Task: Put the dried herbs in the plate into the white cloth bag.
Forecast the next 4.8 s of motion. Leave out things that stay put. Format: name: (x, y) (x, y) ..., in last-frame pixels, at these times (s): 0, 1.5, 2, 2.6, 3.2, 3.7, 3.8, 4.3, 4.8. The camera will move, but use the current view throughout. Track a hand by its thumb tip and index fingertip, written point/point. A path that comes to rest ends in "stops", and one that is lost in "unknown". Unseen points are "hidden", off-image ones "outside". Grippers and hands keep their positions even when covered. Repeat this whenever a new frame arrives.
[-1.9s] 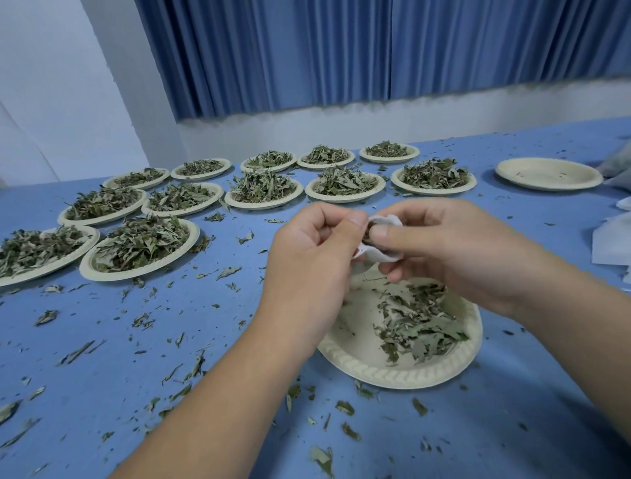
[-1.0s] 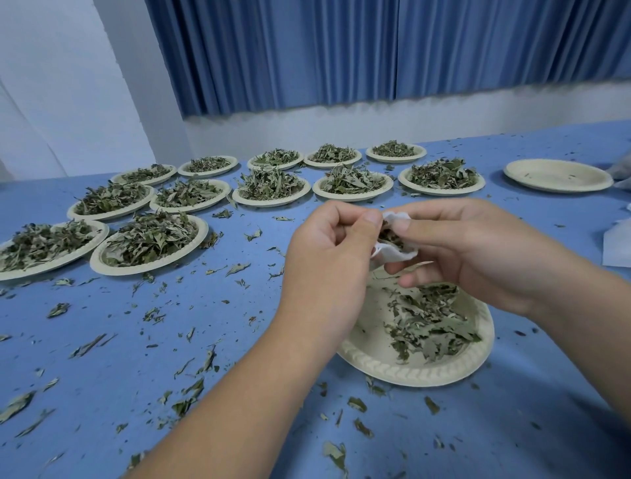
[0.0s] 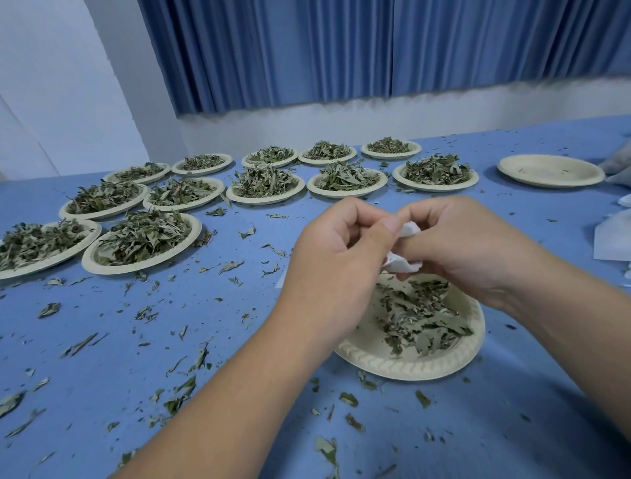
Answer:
white cloth drawstring bag: (400, 253) (331, 231) (338, 235) (366, 268) (378, 272) (376, 266) (375, 265) (367, 263) (364, 260)
bunch of dried herbs: (420, 316) (390, 344) (377, 340) (398, 267) (400, 255) (402, 246) (399, 249) (380, 243) (373, 247)
left hand: (397, 219)/(403, 236) (303, 188)/(313, 202) (313, 197)/(320, 210) (363, 227)/(364, 241) (380, 234)/(384, 249) (376, 224)/(382, 237) (373, 225)/(380, 237) (363, 217)/(368, 231) (364, 218)/(369, 232)
right hand: (382, 263)/(376, 250) (391, 353)/(339, 336) (384, 327)/(376, 333) (393, 267)/(391, 269) (375, 253)/(380, 255) (371, 257)/(382, 236) (375, 255)/(379, 248) (374, 261)/(383, 236) (363, 254)/(362, 254)

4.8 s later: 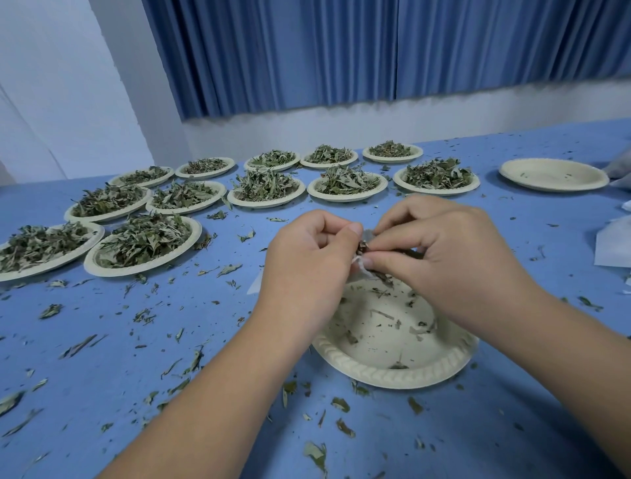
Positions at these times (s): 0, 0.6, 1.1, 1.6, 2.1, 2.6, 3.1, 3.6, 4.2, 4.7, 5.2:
white cloth drawstring bag: (358, 265) (349, 259) (348, 263) (354, 262) (359, 260) (352, 258) (353, 262) (364, 259) (364, 256) (359, 250) (339, 251)
bunch of dried herbs: (367, 252) (369, 247) (365, 248) (373, 254) (371, 249) (368, 247) (369, 245) (369, 241) (369, 233) hidden hidden
left hand: (358, 223)/(363, 237) (341, 218)/(347, 231) (344, 219)/(350, 230) (356, 221)/(359, 236) (357, 220)/(363, 233) (342, 216)/(349, 227) (346, 219)/(353, 231) (357, 228)/(362, 237) (355, 225)/(363, 236) (345, 222)/(351, 234) (329, 217)/(335, 229)
right hand: (356, 259)/(355, 259) (384, 225)/(386, 224) (375, 246)/(379, 229) (364, 244)/(364, 206) (374, 244)/(372, 244) (357, 292)/(343, 232) (368, 266)/(354, 237) (361, 249)/(359, 237) (358, 247)/(377, 237) (345, 240)/(364, 215) (336, 251)/(325, 248)

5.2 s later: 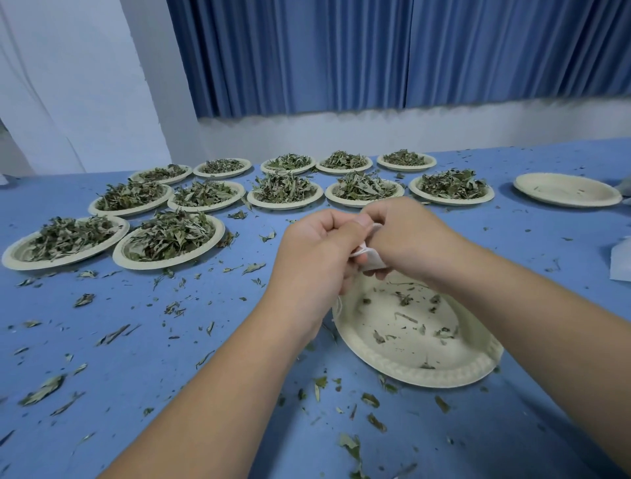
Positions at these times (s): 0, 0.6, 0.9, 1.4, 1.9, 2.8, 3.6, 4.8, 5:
white cloth drawstring bag: (370, 255) (370, 246) (366, 247) (364, 245) (372, 254) (383, 258) (365, 243) (346, 240) (349, 241)
left hand: (363, 222)/(369, 234) (357, 213)/(364, 226) (352, 213)/(362, 224) (350, 211)/(358, 223) (358, 219)/(365, 228) (375, 226)/(383, 239) (344, 210)/(352, 222) (323, 201)/(332, 215) (326, 203)/(334, 217)
right hand: (363, 254)/(354, 251) (358, 239)/(360, 237) (351, 232)/(350, 232) (366, 237)/(363, 229) (364, 240)/(367, 239) (369, 240)/(369, 245) (408, 248)/(401, 259) (432, 297)/(404, 316) (444, 280)/(413, 293)

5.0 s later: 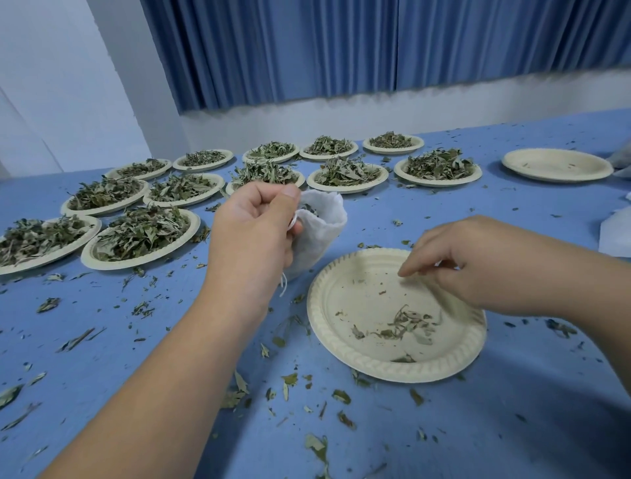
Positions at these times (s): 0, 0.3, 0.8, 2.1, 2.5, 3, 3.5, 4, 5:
white cloth drawstring bag: (317, 228) (314, 228) (315, 229) (323, 231) (321, 231) (319, 230) (325, 231) (347, 244) (344, 236)
left hand: (290, 188)/(298, 203) (288, 188)/(295, 201) (288, 187)/(295, 202) (296, 192)/(305, 204) (295, 191)/(303, 204) (293, 191)/(301, 204) (300, 190)/(308, 206) (329, 204)/(335, 219) (326, 196)/(331, 211)
right hand: (420, 265)/(390, 280) (412, 301)/(382, 326) (419, 321)/(383, 361) (381, 366)/(374, 342) (402, 358)/(367, 327) (388, 350)/(361, 351) (397, 343)/(380, 363) (373, 236)/(364, 230) (361, 207)/(342, 203)

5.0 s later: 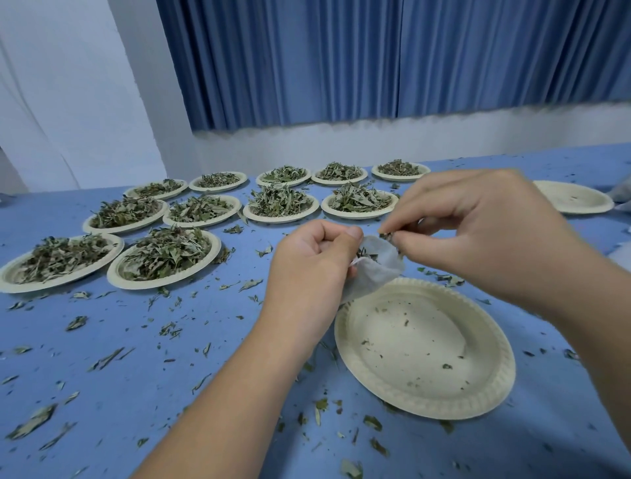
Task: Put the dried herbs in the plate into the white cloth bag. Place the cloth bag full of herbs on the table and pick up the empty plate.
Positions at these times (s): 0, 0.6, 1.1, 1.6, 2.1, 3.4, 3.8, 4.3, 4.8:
white cloth drawstring bag: (375, 267) (371, 274) (370, 272) (367, 274) (395, 276) (388, 262) (423, 227) outside outside
left hand: (358, 229)/(363, 243) (365, 230)/(371, 245) (362, 227)/(370, 245) (357, 227)/(363, 245) (384, 240)/(391, 258) (377, 227)/(387, 246) (405, 199)/(426, 200) (614, 188)/(627, 194) outside
right hand: (394, 241)/(378, 238) (376, 250)/(371, 248) (373, 253)/(371, 255) (375, 249)/(359, 243) (381, 272)/(378, 267) (376, 247)/(360, 239) (392, 262)/(392, 215) outside outside

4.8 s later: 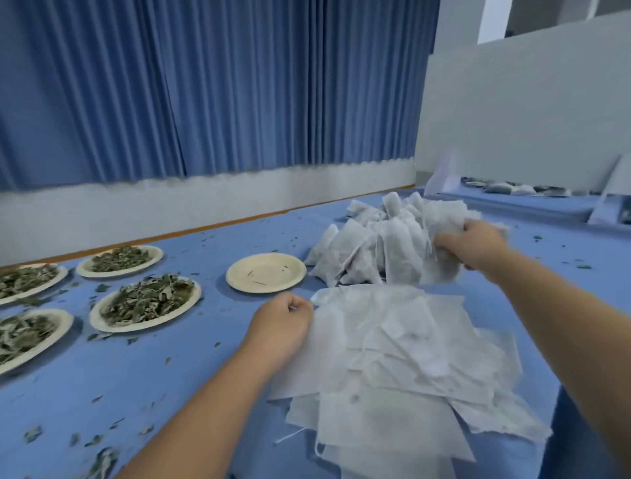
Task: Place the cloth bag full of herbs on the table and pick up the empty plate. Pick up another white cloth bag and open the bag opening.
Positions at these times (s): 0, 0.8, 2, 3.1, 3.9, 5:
white cloth drawstring bag: (444, 237) (416, 257) (407, 254) stops
beige paper plate: outside outside (137, 411) (244, 276) (239, 288) (239, 288)
white cloth drawstring bag: (314, 356) (314, 356) (314, 356) (314, 356) (285, 349) (145, 349)
left hand: (304, 300)/(308, 317) (258, 303)/(264, 311) outside/(9, 407) (24, 431)/(45, 427) (9, 435)/(31, 429) outside
right hand: (435, 240)/(446, 237) (407, 251)/(406, 235) (245, 377)/(238, 379) (277, 275)/(280, 273) (285, 358)/(284, 358) (151, 326)/(158, 320)

